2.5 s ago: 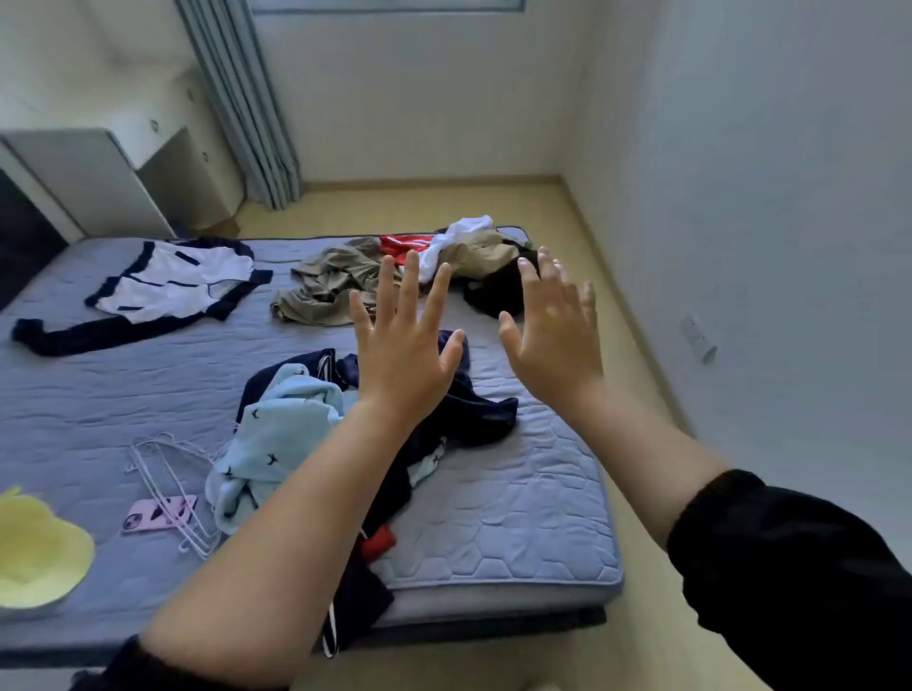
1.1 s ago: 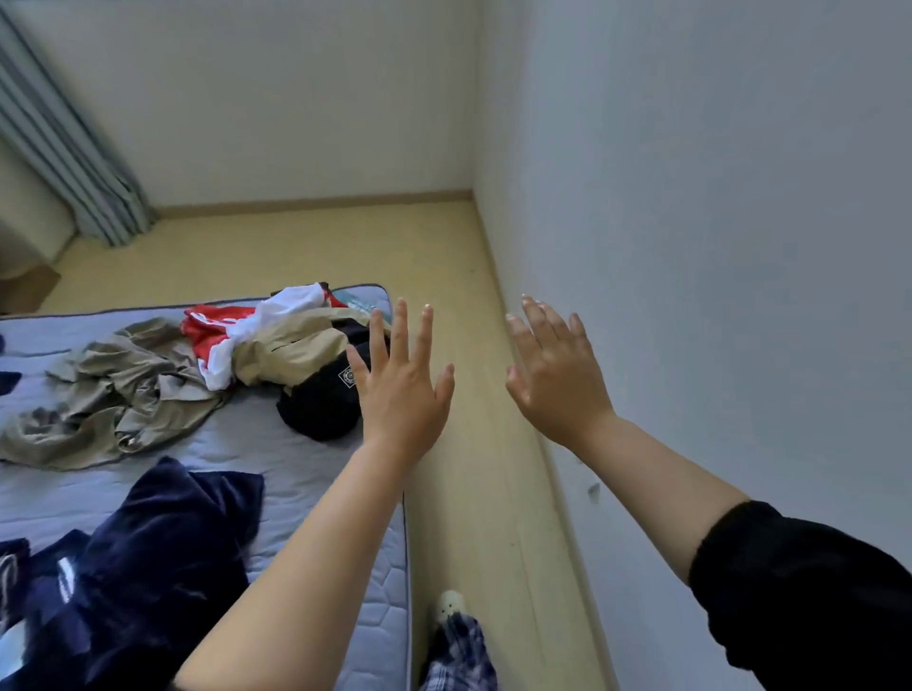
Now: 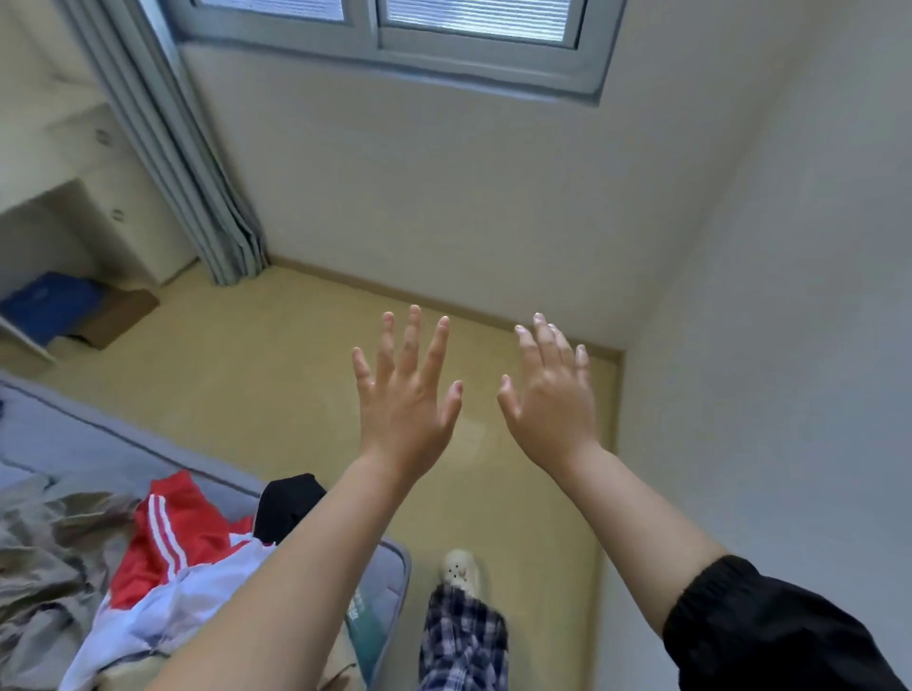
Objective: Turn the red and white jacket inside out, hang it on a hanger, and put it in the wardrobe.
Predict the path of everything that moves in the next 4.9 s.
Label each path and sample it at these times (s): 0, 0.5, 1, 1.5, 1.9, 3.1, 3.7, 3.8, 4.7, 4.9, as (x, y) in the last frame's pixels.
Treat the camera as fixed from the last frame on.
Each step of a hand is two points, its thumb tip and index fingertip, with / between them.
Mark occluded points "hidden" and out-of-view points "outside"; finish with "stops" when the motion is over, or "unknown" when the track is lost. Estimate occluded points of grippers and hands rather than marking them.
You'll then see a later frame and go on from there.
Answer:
red and white jacket: (174, 577) (174, 577) (174, 577) (174, 577) (174, 577) (196, 578) (191, 551) (190, 552) (162, 525) (126, 503)
left hand: (457, 381)/(440, 318) (407, 186)/(387, 143) (278, 138)/(239, 107) (108, 297)/(43, 301) (110, 423)/(59, 453) (215, 527)/(184, 568) (204, 521)/(165, 590) (203, 525)/(162, 591) (171, 521)/(157, 530) (147, 492)/(129, 505)
right hand: (506, 379)/(522, 330) (441, 173)/(444, 143) (287, 136)/(267, 112) (92, 269)/(51, 260) (96, 404)/(55, 417) (149, 602)/(85, 627) (185, 506)/(136, 565) (191, 515)/(134, 574) (130, 517)/(130, 520) (90, 497)/(91, 504)

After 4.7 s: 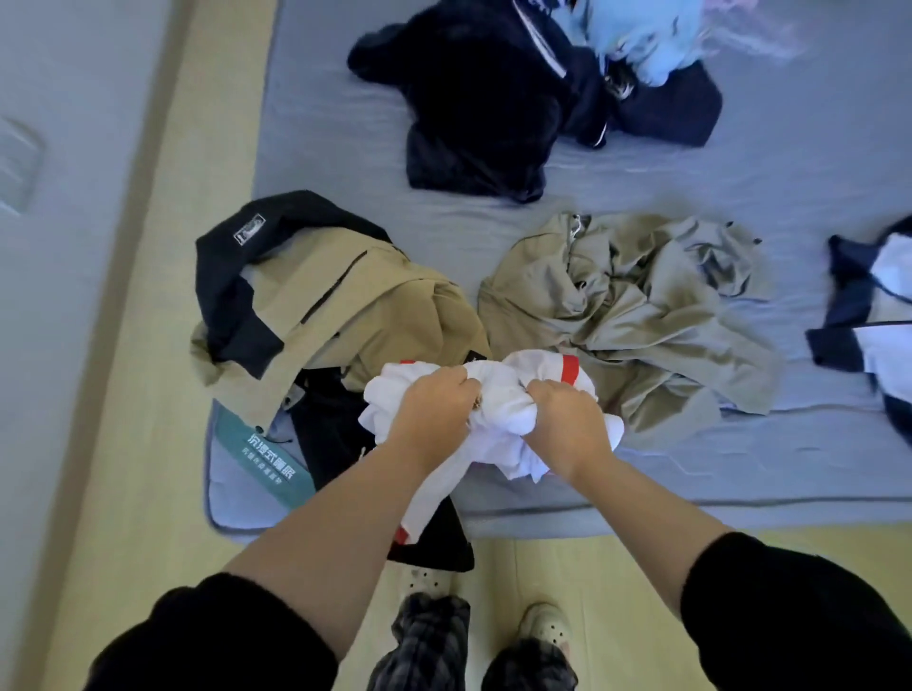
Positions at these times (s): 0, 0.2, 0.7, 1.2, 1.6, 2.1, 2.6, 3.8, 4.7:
red and white jacket: (487, 420) (494, 420) (219, 626) outside outside outside outside outside outside
left hand: (463, 428)/(467, 410) (454, 444)/(454, 412) (188, 518)/(166, 400) outside outside outside outside outside outside
right hand: (531, 410)/(530, 407) (537, 398)/(535, 391) (277, 448)/(298, 474) outside outside outside outside outside outside

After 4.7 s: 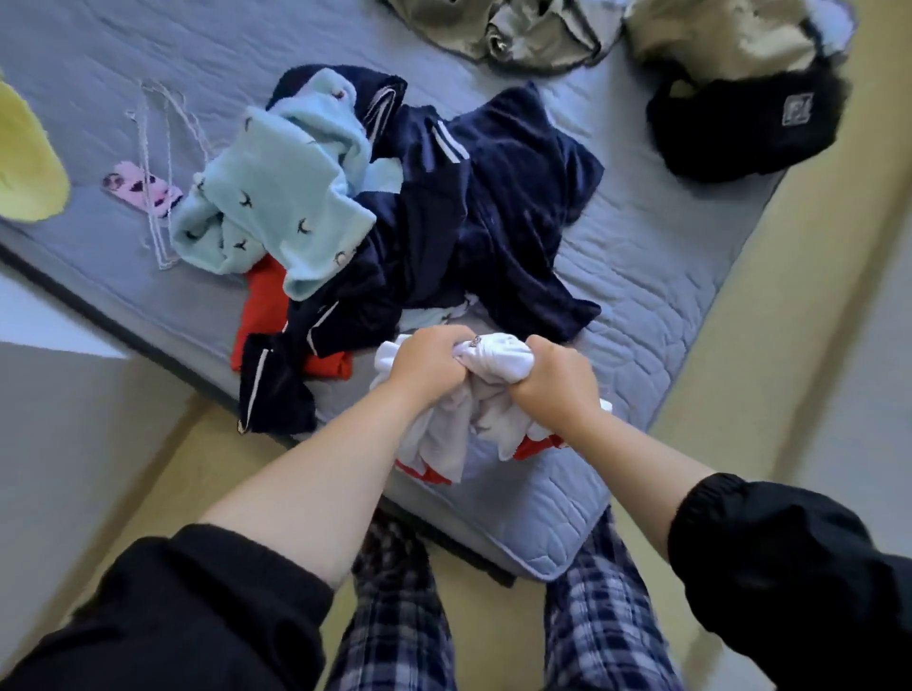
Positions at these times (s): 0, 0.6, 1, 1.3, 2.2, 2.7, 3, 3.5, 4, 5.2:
red and white jacket: (482, 402) (504, 400) (502, 399) (504, 399) (511, 417) (533, 431) (541, 452) (549, 443) (529, 431) (544, 445)
left hand: (456, 354)/(472, 352) (473, 404)/(495, 364) (459, 392)/(436, 348) (471, 411)/(435, 378) (474, 438)/(477, 417) (573, 468)/(579, 464) (571, 456)/(571, 453) (622, 504)/(615, 511) (588, 493)/(602, 469) (588, 404)/(588, 412)
right hand: (521, 372)/(534, 373) (524, 451)/(555, 421) (530, 440)/(549, 443) (524, 431)/(536, 430) (552, 481)/(552, 485) (596, 483)/(617, 491) (633, 495)/(634, 501) (653, 486)/(661, 480) (585, 488)/(582, 483) (535, 466)/(572, 443)

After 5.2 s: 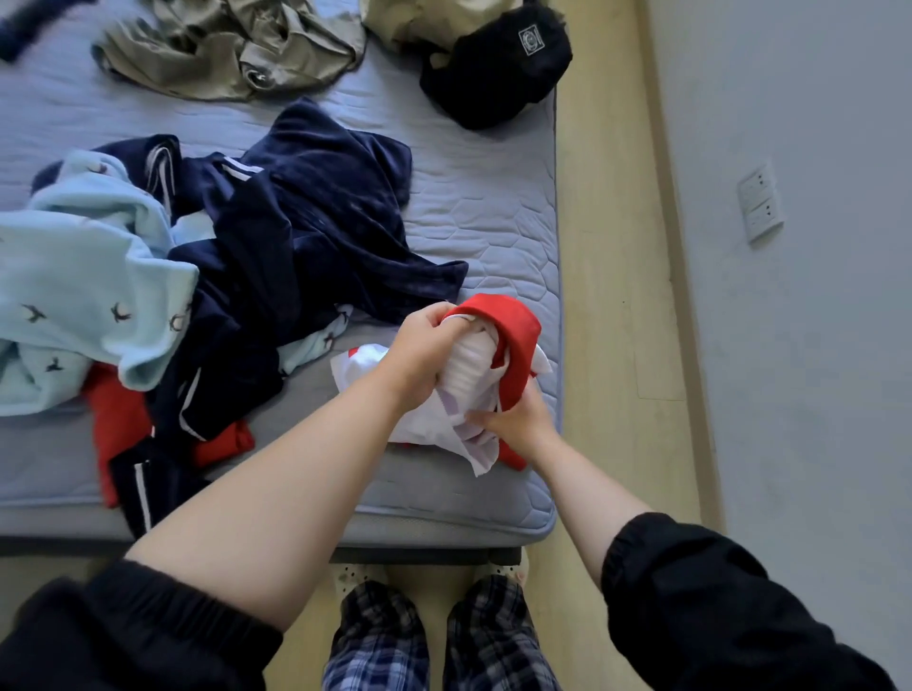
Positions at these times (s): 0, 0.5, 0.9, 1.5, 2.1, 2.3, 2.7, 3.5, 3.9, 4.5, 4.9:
red and white jacket: (459, 385) (482, 324) (537, 237) outside (422, 352) (425, 341) (428, 353) (453, 342) (454, 354) (448, 359) (446, 362)
left hand: (471, 319)/(475, 325) (444, 280)/(477, 275) (470, 73)/(534, 40) unknown
right hand: (466, 413)/(489, 376) (540, 268)/(544, 277) (595, 59)/(570, 89) outside (469, 321)/(477, 311) (449, 366)/(475, 352) (448, 389)/(498, 404) (492, 425)/(505, 440) (495, 395)/(498, 387) (512, 446)/(501, 430) (484, 449)/(489, 453)

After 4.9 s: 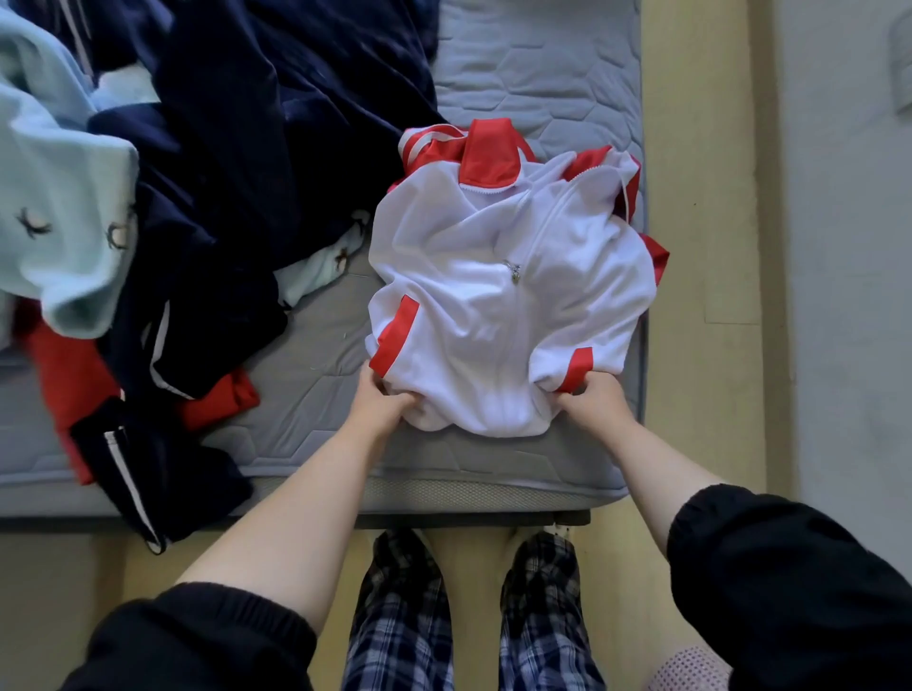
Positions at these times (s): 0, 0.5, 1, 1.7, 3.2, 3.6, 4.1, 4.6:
red and white jacket: (510, 285) (526, 310) (527, 310) (545, 321) (552, 328) (542, 348) (517, 361) (510, 353)
left hand: (422, 397)/(401, 351) (456, 438)/(457, 430) (430, 457)/(448, 429) (473, 337)/(504, 349) (467, 408)/(483, 400) (369, 427)/(387, 413) (336, 490)/(317, 434) (426, 350)/(426, 309)
right hand: (558, 399)/(568, 405) (624, 420)/(658, 437) (473, 484)/(493, 428) (577, 451)/(564, 445) (697, 427)/(682, 406) (633, 482)/(639, 482) (598, 529)/(579, 490) (540, 379)/(553, 348)

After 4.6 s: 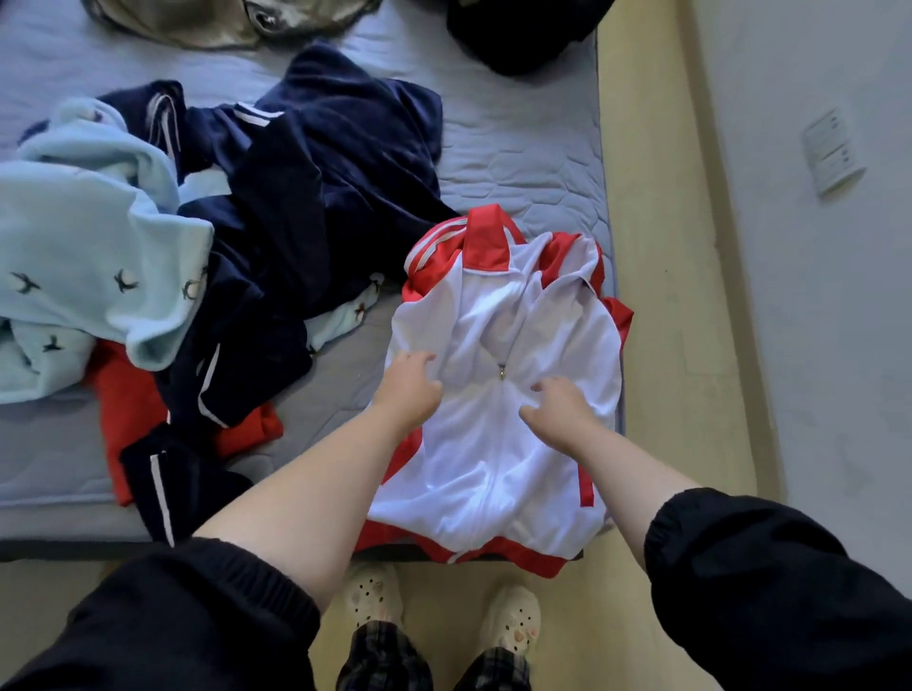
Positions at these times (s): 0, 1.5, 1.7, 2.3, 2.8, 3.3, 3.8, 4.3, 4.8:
red and white jacket: (499, 385) (480, 420) (476, 419) (465, 420) (478, 423) (479, 432) (466, 454) (477, 474) (404, 678)
left hand: (428, 379)/(428, 347) (438, 383)/(433, 369) (442, 387)/(413, 364) (284, 328)/(294, 322) (460, 347)/(417, 315) (445, 357)/(449, 350) (390, 377)/(416, 390) (484, 360)/(438, 399) outside
right hand: (524, 405)/(535, 381) (453, 337)/(485, 311) (436, 333)/(445, 347) (528, 343)/(528, 347) (532, 353)/(529, 340) (546, 354)/(543, 364) (520, 408)/(535, 351) (521, 387)/(546, 388) unknown

